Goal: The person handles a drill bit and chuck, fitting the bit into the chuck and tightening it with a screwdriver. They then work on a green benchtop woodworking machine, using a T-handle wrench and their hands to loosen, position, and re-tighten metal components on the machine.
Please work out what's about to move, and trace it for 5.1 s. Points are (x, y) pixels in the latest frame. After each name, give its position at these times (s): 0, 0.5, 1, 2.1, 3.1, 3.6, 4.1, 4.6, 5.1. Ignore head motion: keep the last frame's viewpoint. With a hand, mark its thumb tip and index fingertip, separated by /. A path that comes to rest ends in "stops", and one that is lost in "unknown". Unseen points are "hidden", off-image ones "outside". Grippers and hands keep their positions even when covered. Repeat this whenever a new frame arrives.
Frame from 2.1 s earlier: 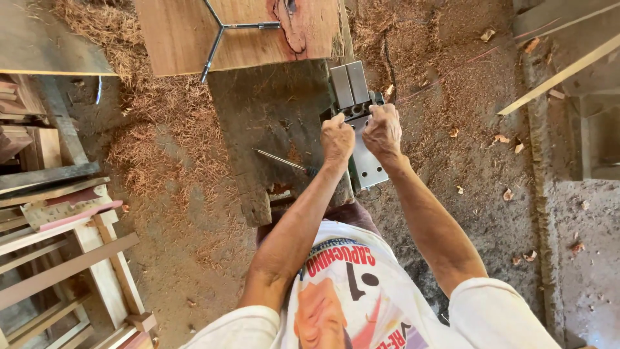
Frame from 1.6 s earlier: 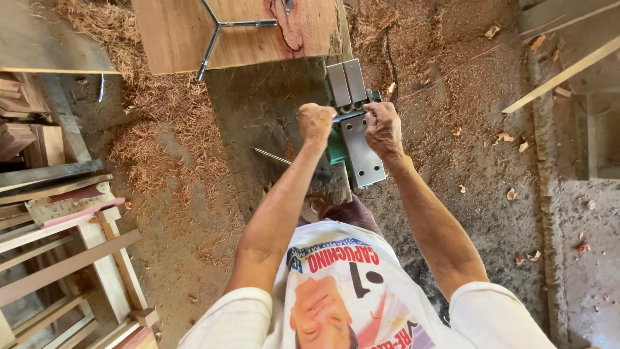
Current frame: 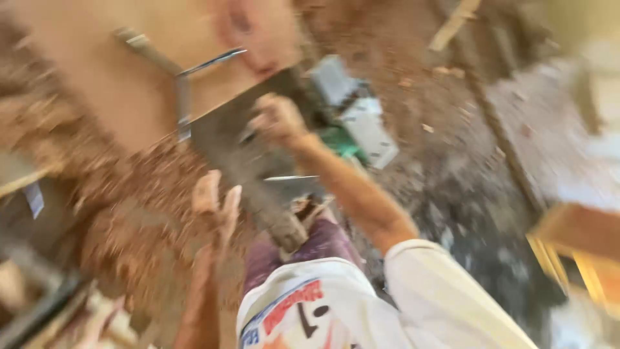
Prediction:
dark metal clamp plate with three holes: (251, 131) (245, 167) (235, 162) (230, 190) (232, 210) (250, 209) (255, 217) (235, 205) (227, 139)
left hand: (235, 190)/(215, 175) (253, 165)/(252, 156) (213, 157)/(224, 145) (213, 186)/(218, 174) (221, 196)/(237, 187) (246, 209)/(251, 212) (248, 221)/(253, 227) (226, 206)/(232, 196) (204, 234)/(207, 224)
right hand: (251, 124)/(259, 122) (253, 159)/(255, 146) (238, 164)/(237, 163) (243, 186)/(243, 187) (245, 220)/(233, 211) (253, 202)/(245, 200) (257, 199)/(261, 200) (247, 200)/(239, 198) (237, 161)/(229, 144)

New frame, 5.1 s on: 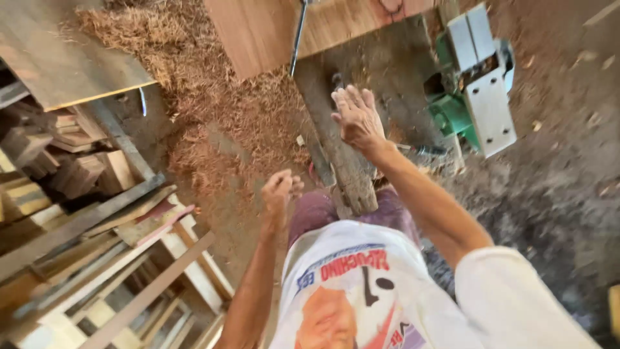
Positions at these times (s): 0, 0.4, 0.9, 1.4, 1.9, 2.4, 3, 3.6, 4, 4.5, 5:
dark metal clamp plate with three holes: (337, 85) (339, 95) (360, 51) (340, 87) stops
screwdriver with dark handle: (411, 147) (411, 147) (411, 147) (411, 147) (411, 147) (411, 147) (411, 147) (411, 147) (402, 149) (394, 148) (388, 143)
left hand: (288, 170)/(291, 163) (283, 183)/(283, 175) (269, 194)/(270, 188) (276, 194)/(276, 186) (288, 184)/(288, 176) (385, 138)/(385, 135) (418, 134)/(414, 129) (399, 156)/(396, 150) (390, 152)/(386, 147) (396, 162)/(392, 153) (439, 126)/(436, 118)
right hand: (341, 110)/(340, 90) (347, 100)/(330, 72) (351, 71)/(365, 29) (338, 103)/(340, 64) (352, 126)/(364, 101) (505, 78)/(505, 78) (535, 129)/(528, 131) (434, 155)/(437, 141) (436, 162)/(431, 147) (422, 161)/(420, 146) (482, 72)/(493, 70)

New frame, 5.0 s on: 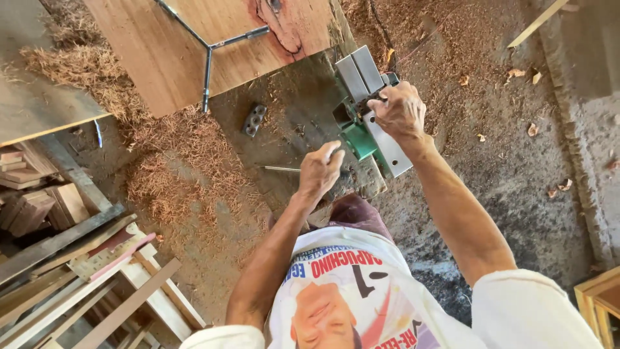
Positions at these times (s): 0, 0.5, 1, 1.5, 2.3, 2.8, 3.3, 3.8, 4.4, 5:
left hand: (340, 152)/(338, 145) (351, 146)/(344, 136) (359, 126)/(350, 114) (361, 127)/(352, 114) (353, 115)/(347, 98) (355, 120)/(354, 122) (365, 111)/(370, 113) (371, 124)/(357, 112) (368, 123)/(356, 111) (364, 124)/(357, 112)
right hand: (372, 101)/(382, 98) (374, 102)/(387, 95) (371, 102)/(386, 93) (366, 107)/(382, 99) (378, 96)/(386, 93) (407, 88)/(405, 90) (385, 96)/(387, 99) (389, 93)/(383, 92) (387, 93)/(384, 95) (386, 93)/(380, 97)

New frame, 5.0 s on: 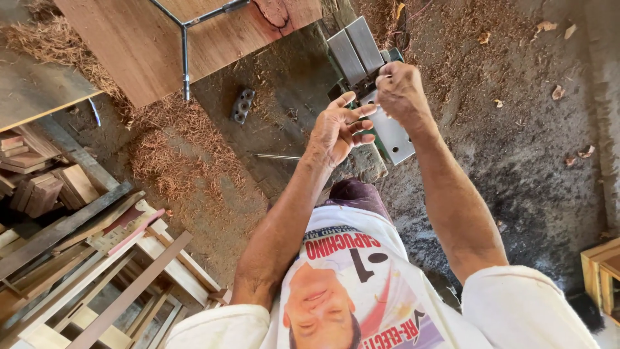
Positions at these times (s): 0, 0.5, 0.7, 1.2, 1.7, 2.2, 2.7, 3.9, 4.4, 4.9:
left hand: (356, 114)/(351, 95) (354, 116)/(350, 96) (358, 110)/(358, 87) (358, 116)/(356, 91) (367, 113)/(351, 83) (362, 112)/(349, 85) (359, 109)/(350, 81) (338, 101)/(338, 100) (363, 114)/(352, 92) (356, 106)/(354, 91)
right hand: (383, 74)/(376, 78) (384, 77)/(378, 76) (385, 76)/(379, 80) (377, 78)/(382, 75) (376, 76)/(383, 57) (381, 76)/(384, 59) (389, 66)/(387, 54) (395, 75)/(392, 75) (388, 83)/(391, 70) (387, 81)/(390, 73)

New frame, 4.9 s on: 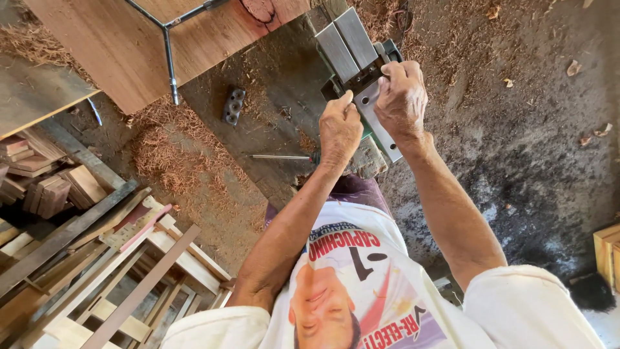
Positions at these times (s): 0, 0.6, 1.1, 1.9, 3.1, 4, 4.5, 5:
planer blade with slotted metal holder: (366, 79) (362, 89) (363, 96) (342, 146) (295, 178) (273, 111) (259, 68) (243, 182)
left hand: (352, 105)/(349, 90) (354, 106)/(353, 94) (356, 98)/(356, 100) (328, 144)/(331, 150) (284, 165)/(286, 160) (237, 173)/(251, 180) (220, 200)/(229, 199) (233, 175)/(250, 166)
right hand: (384, 78)/(386, 70) (371, 76)/(377, 72) (373, 71)/(379, 74) (361, 147)/(356, 132) (308, 176)/(298, 170) (279, 160)/(278, 165) (268, 79)/(276, 91) (264, 193)/(255, 189)

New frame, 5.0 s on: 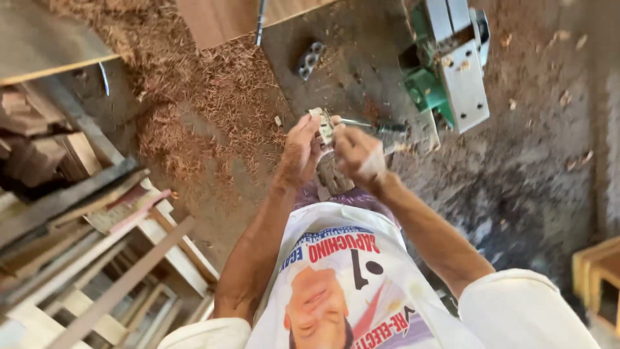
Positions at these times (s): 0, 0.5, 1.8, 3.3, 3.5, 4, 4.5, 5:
planer blade with slotted metal holder: (323, 127) (351, 149) (434, 231) (424, 235) (424, 233) (438, 229) (431, 227) (397, 217)
left hand: (315, 118)/(326, 115) (345, 163)/(355, 133) (436, 243)/(442, 219) (427, 220)/(435, 217) (421, 214)/(434, 213) (431, 231)/(434, 212) (428, 239)/(438, 236) (392, 216)/(402, 215)
right hand: (347, 139)/(340, 131) (360, 157)/(361, 133) (448, 226)/(445, 217) (454, 260)/(459, 250) (446, 249)/(449, 245) (439, 239)/(443, 222) (444, 213)/(435, 212) (423, 222)/(415, 219)

